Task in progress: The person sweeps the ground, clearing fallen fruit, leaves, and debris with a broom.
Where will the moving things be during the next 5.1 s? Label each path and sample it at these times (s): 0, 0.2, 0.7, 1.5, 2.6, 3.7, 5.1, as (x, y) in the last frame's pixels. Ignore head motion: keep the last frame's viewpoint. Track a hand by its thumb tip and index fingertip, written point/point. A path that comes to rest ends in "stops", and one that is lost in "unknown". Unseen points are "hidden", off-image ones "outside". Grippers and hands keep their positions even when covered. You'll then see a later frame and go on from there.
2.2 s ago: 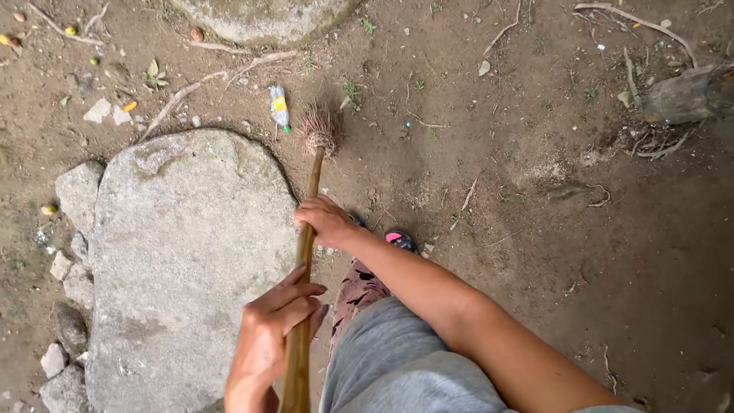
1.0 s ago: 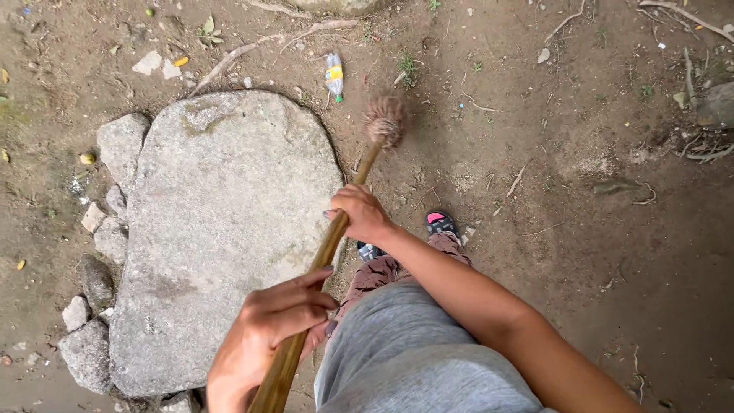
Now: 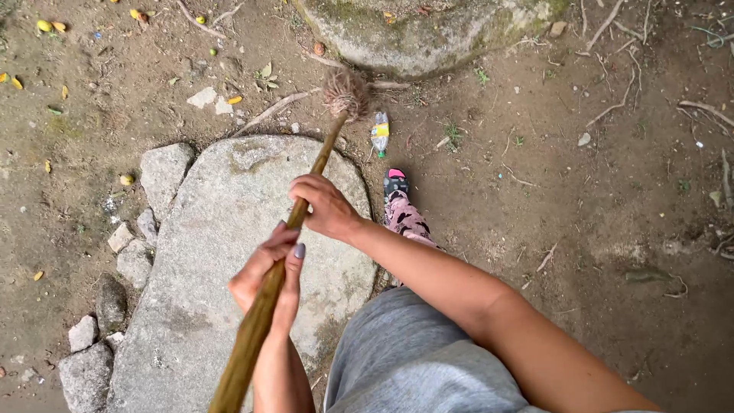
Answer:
wooden-handled broom: (296, 218) (260, 136) (267, 23) (348, 30) (381, 84) (288, 78) outside
left hand: (297, 241)/(291, 246) (249, 138)/(252, 146) (264, 3)/(267, 18) outside (382, 53)/(370, 64) (248, 21)/(243, 35) outside
right hand: (292, 209)/(299, 199) (281, 174)/(267, 134) (313, 109)/(307, 107) (331, 73)/(333, 56) (387, 99)/(388, 91) (325, 111)/(325, 104) (109, 69)/(117, 57)

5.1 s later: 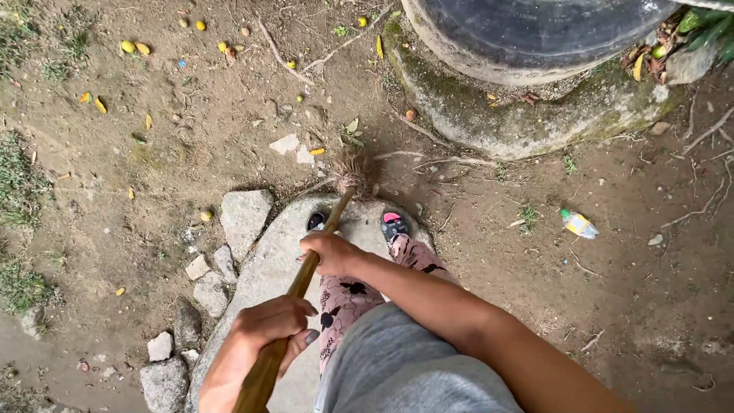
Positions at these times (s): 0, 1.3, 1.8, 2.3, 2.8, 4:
wooden-handled broom: (307, 268) (274, 239) (242, 263) (377, 258) (287, 253) (180, 221)
left hand: (315, 328)/(303, 325) (189, 266)/(206, 269) (211, 376)/(199, 386) (359, 276)/(357, 274) (299, 363)/(266, 377) (119, 277)/(121, 272)
right hand: (307, 261)/(319, 257) (302, 236)/(287, 228) (243, 260)/(233, 251) (392, 252)/(392, 238) (287, 232)/(287, 223) (221, 208)/(228, 209)

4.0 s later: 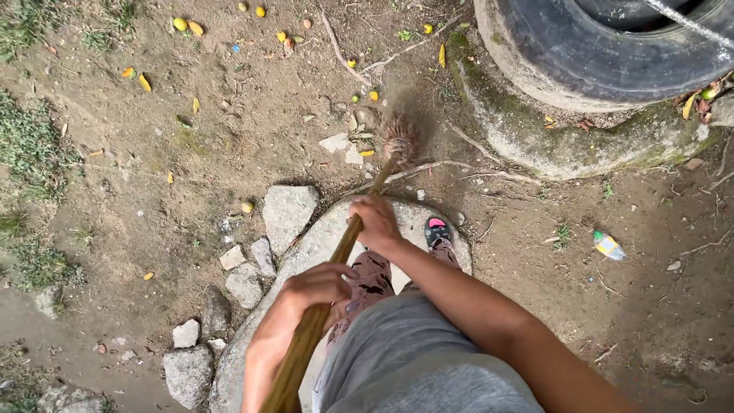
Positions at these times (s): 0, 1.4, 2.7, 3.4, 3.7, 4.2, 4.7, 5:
wooden-handled broom: (345, 244) (382, 164) (318, 32) (313, 29) (263, 19) outside outside outside
long yellow leaf: (442, 55) (442, 55) hidden outside outside (335, 15) stops
small yellow-green fruit: (428, 29) (428, 29) (428, 29) (428, 29) (428, 29) outside outside outside
left hand: (355, 311)/(351, 305) (394, 168)/(393, 163) (305, 2)/(302, 2) (291, 24)/(293, 27) (237, 8)/(236, 10) outside outside outside
right hand: (348, 225)/(355, 226) (393, 164)/(400, 155) (335, 55)/(335, 47) (329, 43)/(334, 40) (288, 47)/(288, 39) outside outside outside

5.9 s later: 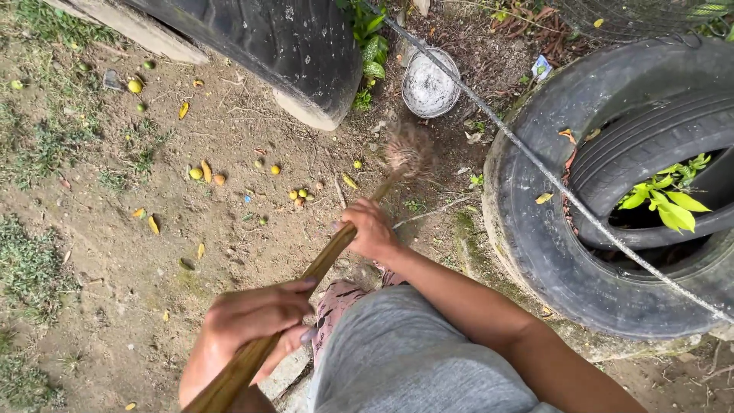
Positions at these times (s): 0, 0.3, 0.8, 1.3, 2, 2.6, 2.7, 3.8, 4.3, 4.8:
wooden-handled broom: (337, 244) (372, 225) (321, 247) (334, 216) (302, 243) (222, 283) (235, 292) (123, 358) (25, 366) (81, 330)
long yellow leaf: (350, 181) (350, 181) (350, 181) (350, 181) (350, 181) (350, 181) (350, 181) (350, 181) (300, 180) (231, 178)
left hand: (317, 326)/(307, 322) (368, 252)/(363, 247) (309, 319)/(296, 314) (329, 237)/(322, 235) (276, 295)/(273, 289) (170, 338)/(172, 341) (182, 337)/(182, 341) outside outside outside
right hand: (336, 225)/(352, 229) (386, 206)/(394, 210) (324, 228)/(336, 230) (353, 201)/(361, 200) (323, 224)/(330, 223) (265, 264)/(266, 259) (269, 267)/(272, 263) (184, 330)/(183, 329) (88, 322)/(94, 324) (144, 293)/(144, 290)

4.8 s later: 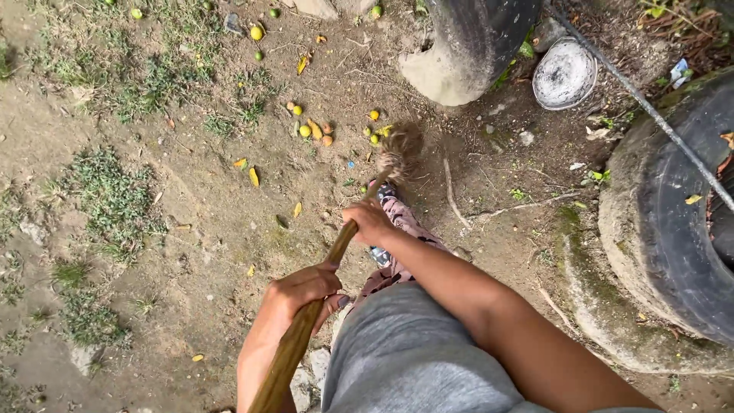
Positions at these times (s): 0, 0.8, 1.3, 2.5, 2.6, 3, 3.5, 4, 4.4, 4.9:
wooden-handled broom: (341, 244) (404, 158) (333, 107) (344, 199) (336, 228) (204, 275) (311, 310) (315, 328) (249, 369) (379, 402)
long yellow leaf: (384, 131) (315, 89) stops
left hand: (343, 294)/(339, 289) (397, 146)/(397, 150) (351, 141)/(332, 139) (322, 201)/(322, 204) (307, 244)/(305, 245) (167, 368)/(162, 367) (263, 374)/(266, 371) (295, 398)/(299, 392) outside outside
right hand: (347, 225)/(353, 222) (408, 159)/(409, 149) (323, 122)/(315, 106) (355, 208)/(363, 206) (353, 228)/(355, 222) (219, 252)/(227, 254) (325, 279)/(338, 273) (336, 300)/(338, 300) (263, 327)/(270, 326) (391, 362)/(396, 359)

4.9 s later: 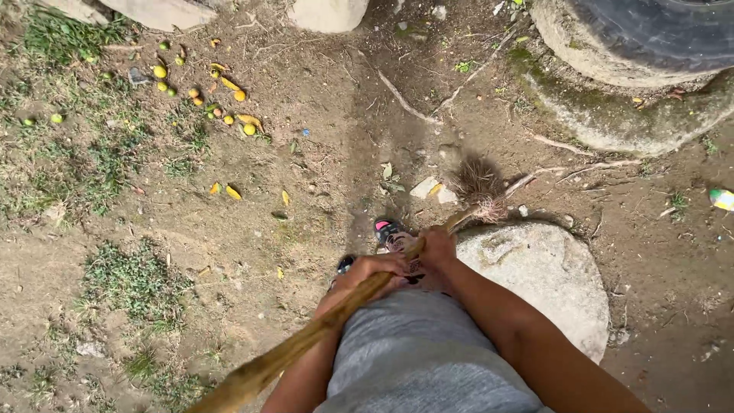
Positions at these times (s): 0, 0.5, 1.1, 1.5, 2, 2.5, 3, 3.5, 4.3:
wooden-handled broom: (404, 259) (260, 309) (304, 310) (397, 271) (315, 313) (430, 254) (382, 309) (389, 306) outside
small orange-yellow leaf: (435, 189) (367, 186) (344, 177) (344, 177) (344, 177) (344, 177) (344, 177) (344, 177) (283, 236)
left hand: (394, 277)/(397, 271) (250, 381)/(250, 377) (260, 396)/(259, 396) (397, 304)/(397, 304) outside (411, 260)/(416, 269) (384, 361)/(383, 366) (376, 347)/(377, 343) outside
right hand: (408, 238)/(412, 234) (271, 294)/(276, 293) (314, 278)/(327, 281) (403, 248)/(407, 247) (309, 301)/(317, 295) (442, 230)/(443, 224) (373, 298)/(377, 294) (396, 281)/(394, 271) (202, 359)/(192, 350)

